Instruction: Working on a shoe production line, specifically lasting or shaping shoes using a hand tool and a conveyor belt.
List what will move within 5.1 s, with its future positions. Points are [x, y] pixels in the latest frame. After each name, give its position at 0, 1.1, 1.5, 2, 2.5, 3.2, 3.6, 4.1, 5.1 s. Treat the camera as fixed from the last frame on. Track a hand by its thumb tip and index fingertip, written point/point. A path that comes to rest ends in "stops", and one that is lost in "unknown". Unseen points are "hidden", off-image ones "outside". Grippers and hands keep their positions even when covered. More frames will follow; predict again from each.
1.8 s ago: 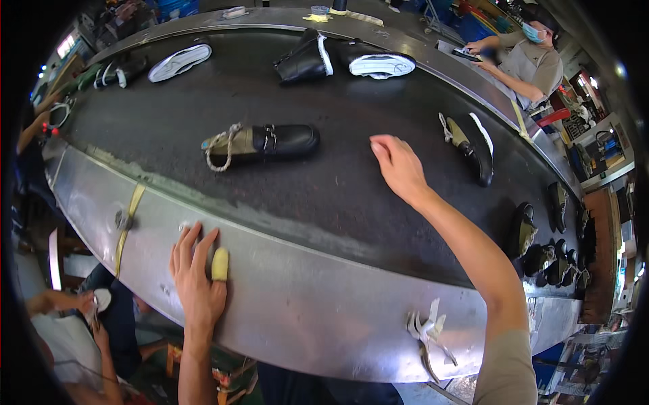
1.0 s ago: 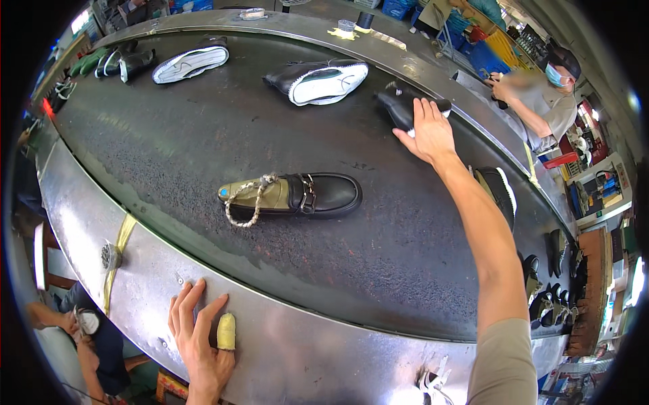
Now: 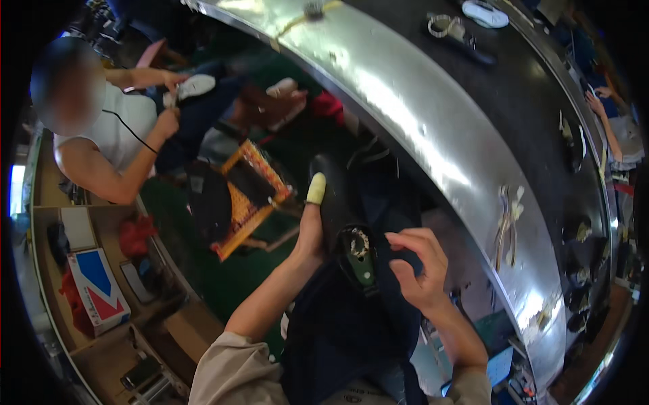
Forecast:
black ankle boot with white insole: [343, 223] [382, 271] [380, 270] [383, 257] [391, 262] [383, 266] [388, 265] [380, 263] [374, 255]
metal lasting pliers: [505, 223] [505, 223] [505, 223] [498, 204] [400, 269] [397, 267] [396, 243] [390, 276] [362, 286]
left hand: [314, 182]/[345, 188] [368, 229]/[361, 217] [360, 223]/[366, 219] [375, 221]/[382, 197] [379, 241]/[385, 214] [385, 235]/[389, 221] [377, 241]/[388, 219] [366, 247]/[364, 212] [350, 252]/[368, 259]
right hand: [383, 264]/[392, 234] [401, 290]/[407, 287] [398, 337]/[390, 327] [498, 220]/[508, 206] [402, 275]/[384, 270] [390, 283]/[395, 281] [391, 263]/[399, 256] [401, 288]/[405, 285] [361, 298]/[372, 300]

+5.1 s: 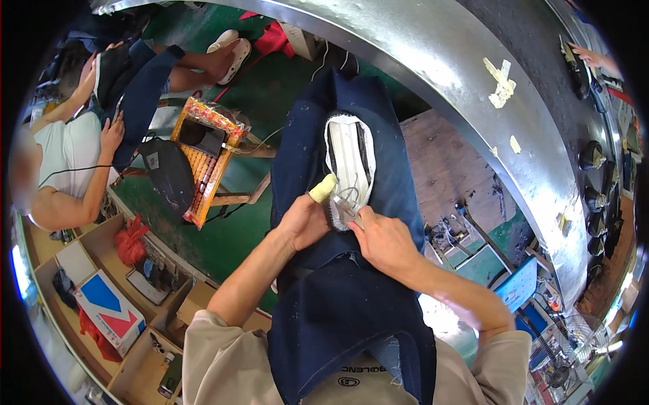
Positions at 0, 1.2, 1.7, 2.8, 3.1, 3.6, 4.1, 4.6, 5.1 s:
black ankle boot with white insole: [349, 170] [359, 192] [355, 192] [352, 191] [412, 195] [359, 163] [372, 169] [338, 164] [363, 170]
metal lasting pliers: [348, 212] [383, 186] [369, 187] [370, 170] [375, 175] [382, 183] [388, 186] [357, 182] [368, 167]
left hand: [324, 174]/[349, 178] [332, 190]/[331, 152] [346, 182]/[332, 139] [361, 199]/[322, 139] [364, 248]/[381, 197] [329, 134]/[347, 124] [347, 164]/[349, 134] [328, 176]/[322, 148] [363, 185]/[339, 146]
right hand: [350, 226]/[365, 225] [391, 205]/[408, 201] [361, 207]/[376, 208] [373, 194]/[386, 188] [427, 189]/[399, 205] [385, 200]/[388, 191] [394, 199]/[402, 199] [354, 202]/[368, 199] [375, 186]/[391, 177]

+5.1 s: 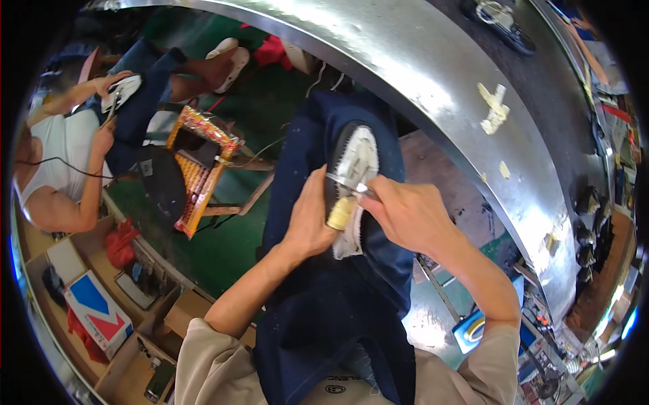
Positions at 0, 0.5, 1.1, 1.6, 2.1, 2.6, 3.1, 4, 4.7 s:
black ankle boot with white insole: [351, 187] [330, 188] [349, 188] [351, 182] [346, 190] [351, 191] [327, 193] [384, 165] [570, 140]
metal lasting pliers: [355, 187] [341, 232] [379, 222] [339, 226] [361, 195] [351, 168] [401, 167] [518, 169] [518, 169]
left hand: [351, 203]/[328, 163] [325, 194]/[308, 167] [343, 225]/[310, 170] [358, 243]/[320, 165] [329, 176]/[333, 156] [365, 204]/[334, 159] [314, 169]/[323, 150] [293, 157]/[334, 142] [288, 170]/[300, 169]
right hand: [362, 205]/[378, 196] [343, 255]/[359, 238] [377, 246]/[386, 231] [357, 238]/[368, 225] [354, 214]/[361, 217] [362, 187]/[375, 179] [393, 186]/[395, 188] [395, 217]/[418, 172] [579, 154]/[599, 159]

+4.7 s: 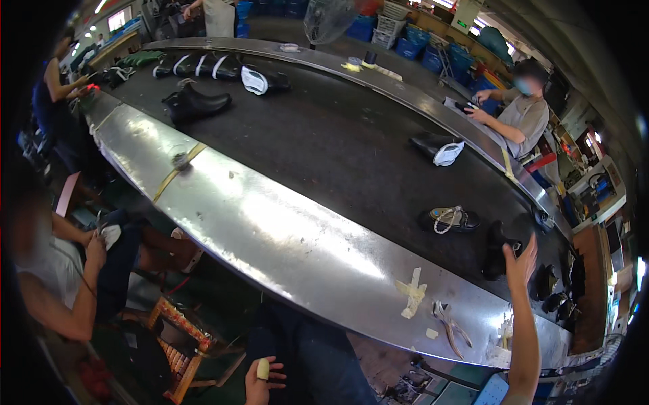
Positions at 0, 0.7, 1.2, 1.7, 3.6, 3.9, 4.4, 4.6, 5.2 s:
black ankle boot with white insole: [499, 250] [500, 266] [501, 292] stops
black ankle boot with white insole: [438, 149] [430, 154] [282, 339] [292, 373] [312, 391] [309, 396] [305, 396] [300, 396] [307, 398]
metal lasting pliers: [449, 326] [449, 326] [449, 326] [449, 326] [346, 355] [329, 359] [323, 390] [311, 385] [336, 381]
left hand: [260, 364]/[269, 360] [260, 365]/[270, 362] [255, 339]/[297, 328] [270, 349]/[289, 344] [314, 367]/[302, 341] [299, 377]/[292, 350] [299, 381]/[288, 358] [291, 378]/[283, 359] [301, 368]/[298, 353]
right hand: [513, 248]/[534, 236] [444, 147]/[445, 157] [383, 330]/[371, 330] [450, 307]/[457, 294] [334, 372]/[337, 357] [322, 369]/[326, 353] [316, 396]/[315, 393] [310, 396]/[317, 390] [327, 397]/[335, 390]

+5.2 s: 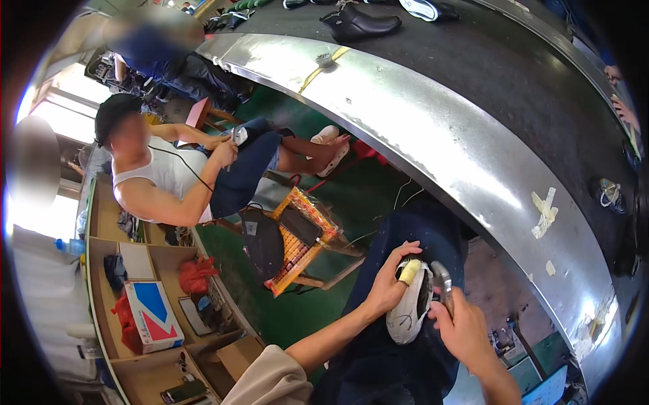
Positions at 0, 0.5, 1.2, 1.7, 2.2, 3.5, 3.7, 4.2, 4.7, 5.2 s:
black ankle boot with white insole: [410, 299] [408, 291] [426, 289] [413, 282] [419, 281] [414, 287] [412, 287] [413, 290] [401, 280] [369, 318]
metal lasting pliers: [445, 287] [423, 255] [421, 316] [402, 309] [413, 319] [419, 273] [416, 274] [426, 276] [439, 251] [453, 257]
left hand: [415, 267]/[418, 250] [404, 273]/[402, 243] [404, 288]/[417, 273] [391, 282]/[411, 283] [413, 285]/[413, 284] [394, 275]/[399, 253] [398, 273]/[398, 247] [410, 281]/[401, 244] [397, 269]/[385, 241] [339, 330]/[340, 297]
right hand: [429, 304]/[439, 300] [421, 273]/[428, 272] [446, 330]/[448, 326] [398, 320]/[411, 318] [416, 329]/[433, 326] [425, 285]/[436, 279] [415, 288]/[428, 287] [427, 290]/[438, 286] [441, 267]/[448, 270] [446, 265]/[448, 271]

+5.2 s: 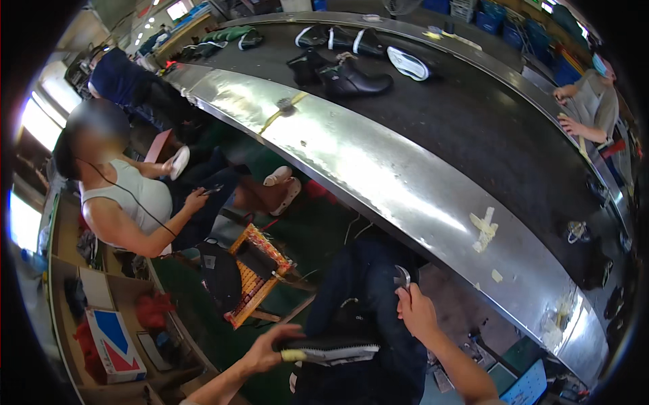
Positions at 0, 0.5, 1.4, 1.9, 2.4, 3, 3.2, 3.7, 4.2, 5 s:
black ankle boot with white insole: [330, 344] [369, 301] [377, 303] [371, 298] [372, 301] [365, 304] [361, 300] [372, 303] [380, 299] [375, 303]
metal lasting pliers: [404, 281] [407, 298] [381, 312] [394, 296] [378, 327] [387, 343] [367, 339] [398, 321] [370, 329] [385, 321]
left hand: [302, 357]/[300, 326] [361, 258]/[372, 255] [363, 302]/[361, 277] [371, 304]/[353, 275] [369, 304]/[355, 279] [359, 318]/[347, 282] [359, 315]/[346, 279] [372, 333]/[349, 290] [384, 346]/[353, 286] [372, 289]/[367, 275]
right hand: [398, 291]/[402, 298] [396, 314]/[399, 311] [383, 324]/[396, 319] [388, 313]/[400, 309] [382, 339]/[397, 334] [379, 341]/[390, 350] [372, 351]/[390, 344] [397, 339]/[405, 336] [379, 336]/[387, 327] [380, 323]/[379, 329]

